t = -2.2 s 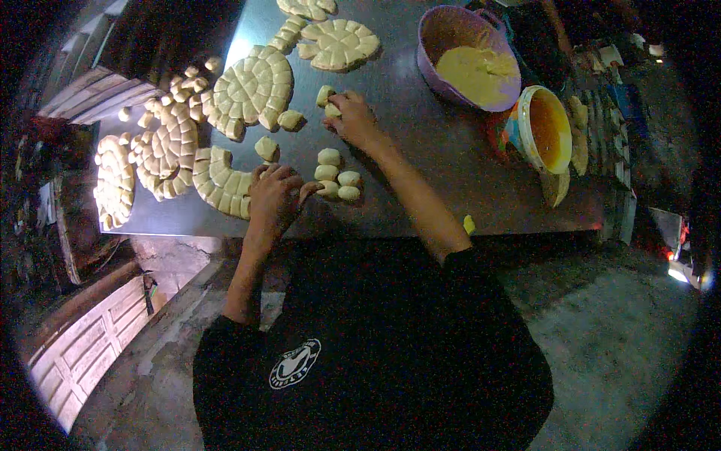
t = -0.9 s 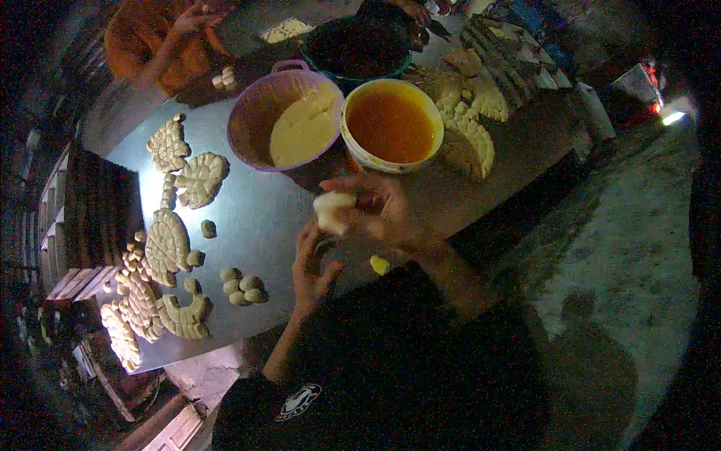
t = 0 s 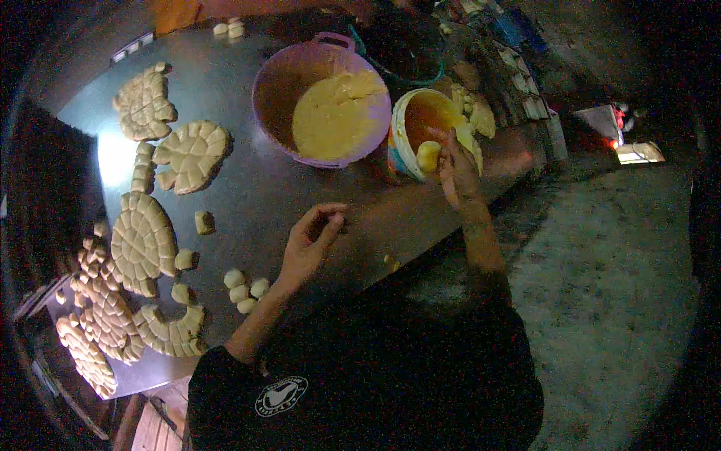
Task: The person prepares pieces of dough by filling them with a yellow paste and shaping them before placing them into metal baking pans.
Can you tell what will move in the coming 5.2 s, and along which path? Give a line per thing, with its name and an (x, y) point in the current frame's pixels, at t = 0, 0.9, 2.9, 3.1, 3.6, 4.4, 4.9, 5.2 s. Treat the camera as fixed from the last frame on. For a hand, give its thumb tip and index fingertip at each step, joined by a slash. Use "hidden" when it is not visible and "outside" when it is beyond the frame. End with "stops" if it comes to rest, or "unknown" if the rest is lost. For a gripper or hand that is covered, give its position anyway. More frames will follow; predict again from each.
small dough piece: (428, 156) (427, 272) (255, 277) stops
small dough piece: (204, 222) (204, 222) (204, 222) (198, 221) (384, 276) (449, 135) (388, 70) (388, 66)
left hand: (339, 216)/(346, 207) (430, 277)/(417, 249) (233, 278)/(232, 261) (212, 271)/(207, 255) (357, 274)/(345, 251) (410, 206)/(383, 177) (313, 198)/(317, 206) (341, 176)/(345, 174)
right hand: (449, 133)/(426, 130) (432, 281)/(436, 274) (245, 242)/(246, 233) (197, 211)/(201, 201) (365, 264)/(363, 245) (443, 137)/(431, 116) (382, 39)/(374, 60) (390, 41)/(374, 61)

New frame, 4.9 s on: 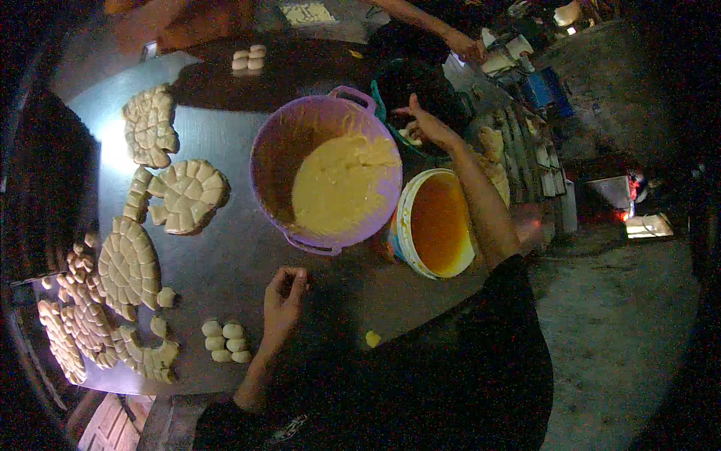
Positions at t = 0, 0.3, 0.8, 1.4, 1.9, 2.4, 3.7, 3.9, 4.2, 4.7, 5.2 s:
small dough piece: (410, 134) (411, 131) (423, 308) (462, 374) (425, 406) (341, 419) (260, 353) stops
small dough piece: (167, 298) (167, 298) (167, 298) (167, 298) (167, 298) (167, 298) (165, 300) (242, 356) (417, 359) (411, 352) (408, 343)
left hand: (302, 272)/(306, 279) (332, 263)/(337, 259) (383, 311)/(398, 282) (456, 375)/(451, 345) (420, 403)/(417, 390) (322, 409)/(331, 395) (186, 350)/(176, 338) (236, 367)/(220, 357) (409, 384)/(394, 355) (437, 364)/(404, 317) (304, 272)/(302, 260)
right hand: (410, 98)/(398, 118) (418, 102)/(397, 121) (437, 297)/(438, 250) (460, 374)/(473, 374) (432, 401)/(434, 403) (348, 423)/(335, 420) (168, 297)/(162, 288) (250, 355)/(240, 335) (398, 359)/(401, 335) (436, 347)/(413, 315) (393, 108)/(393, 102)

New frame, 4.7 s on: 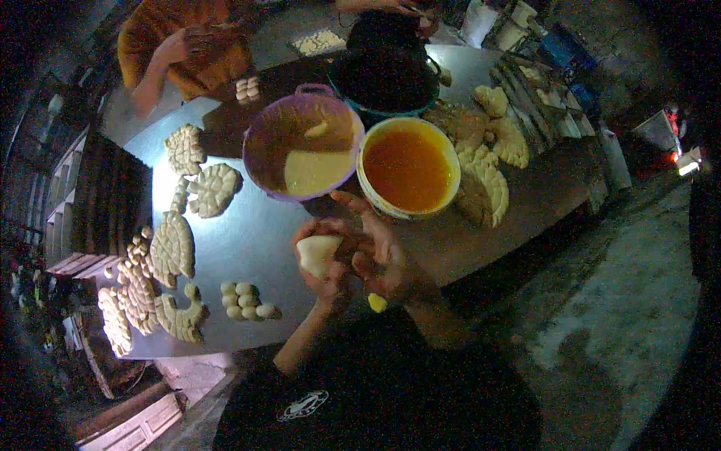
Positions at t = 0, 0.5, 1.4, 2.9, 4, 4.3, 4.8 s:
small dough piece: (319, 254) (317, 246) (313, 232) (253, 341) (260, 308) (262, 300) (262, 300)
small dough piece: (191, 292) (191, 292) (191, 292) (191, 292) (199, 304) (226, 291) (314, 312)
left hand: (357, 276)/(312, 221) (285, 227)/(287, 220) (291, 245)/(315, 224) (254, 333)/(263, 331) (184, 319)/(185, 313) (221, 303)/(214, 295) (360, 320)/(333, 280)
right hand: (349, 252)/(331, 225) (355, 91)/(363, 88) (331, 252)/(323, 211) (256, 353)/(245, 328) (196, 292)/(189, 291) (233, 297)/(226, 283) (324, 312)/(320, 248)

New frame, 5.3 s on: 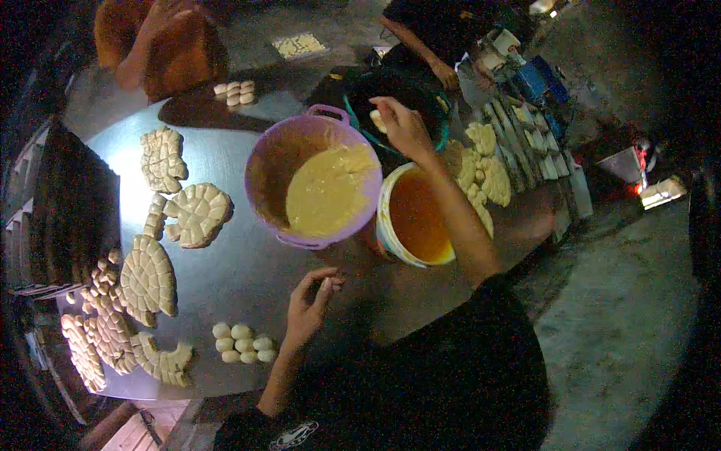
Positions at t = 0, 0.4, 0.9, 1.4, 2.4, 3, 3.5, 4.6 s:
small dough piece: (379, 120) (388, 133) (325, 258) (419, 349) (332, 413) (265, 356) (260, 327) hidden
cluster of filled dough balls: (242, 344) (242, 344) (242, 344) (242, 344) (242, 344) (242, 344) (254, 337) (184, 346)
left hand: (332, 281)/(333, 270) (275, 277)/(280, 273) (288, 261)/(320, 250) (422, 359)/(408, 324) (319, 385)/(320, 369) (226, 358)/(226, 349) (230, 335)/(232, 321) (134, 334)/(133, 312)
right hand: (380, 104)/(377, 104) (386, 100)/(378, 121) (340, 250)/(334, 222) (431, 361)/(433, 344) (342, 437)/(314, 411) (267, 357)/(267, 340) (261, 334)/(257, 313) (169, 316)/(162, 331)

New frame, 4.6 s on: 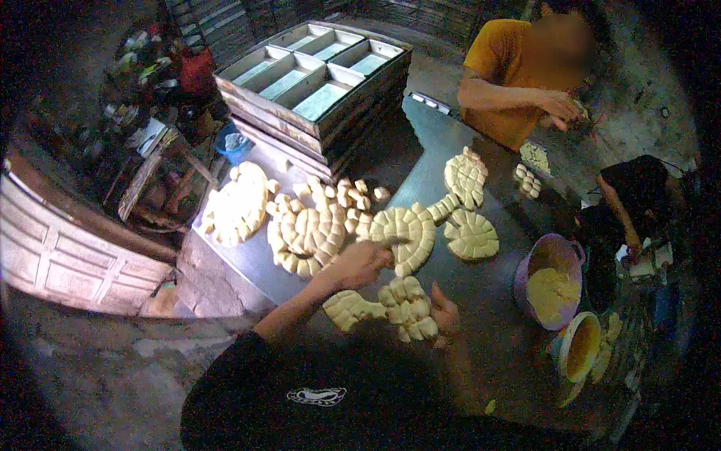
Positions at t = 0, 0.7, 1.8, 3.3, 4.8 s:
cluster of filled dough balls: (409, 309) (329, 94) (317, 96) (327, 91) (327, 91)
small dough piece: hidden hidden hidden (381, 194) (530, 293)
left hand: (388, 265)/(402, 251) (207, 159)/(238, 158) (321, 114)/(318, 109) (293, 231)/(297, 223) (446, 326)/(448, 332)
right hand: (433, 283)/(403, 284) (330, 68)/(328, 78) (320, 107)/(312, 98) (375, 214)/(380, 196) (534, 279)/(536, 268)

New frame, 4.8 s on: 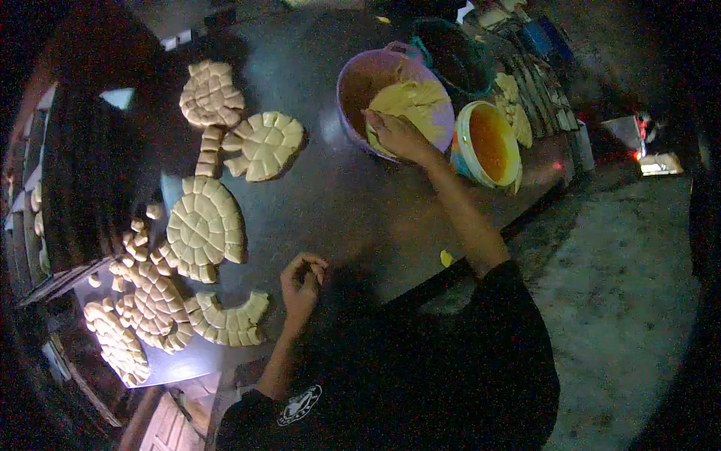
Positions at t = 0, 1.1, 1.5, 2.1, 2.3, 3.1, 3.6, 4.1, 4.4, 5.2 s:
small dough piece: (379, 138) (421, 247) (437, 285) (429, 311) (385, 310) (318, 263) (318, 263) (318, 263) (318, 263) hidden
small dough piece: (259, 301) (259, 301) (259, 301) (259, 301) (259, 301) (259, 301) (358, 334) (486, 266) (449, 221) (366, 136)
left hand: (317, 264)/(324, 267) (443, 276)/(427, 243) (448, 289)/(447, 276) (428, 312)/(425, 297) (378, 314)/(378, 304) (276, 325)/(259, 316) (318, 312)/(307, 300) (472, 276)/(463, 254) (497, 327)/(499, 276) (348, 219)/(339, 210)
right hand: (368, 124)/(362, 109) (449, 263)/(454, 246) (468, 303)/(476, 306) (457, 336)/(460, 317) (401, 339)/(387, 319) (273, 292)/(268, 279) (355, 343)/(347, 326) (479, 269)/(474, 239) (503, 291)/(478, 239) (365, 108)/(356, 109)

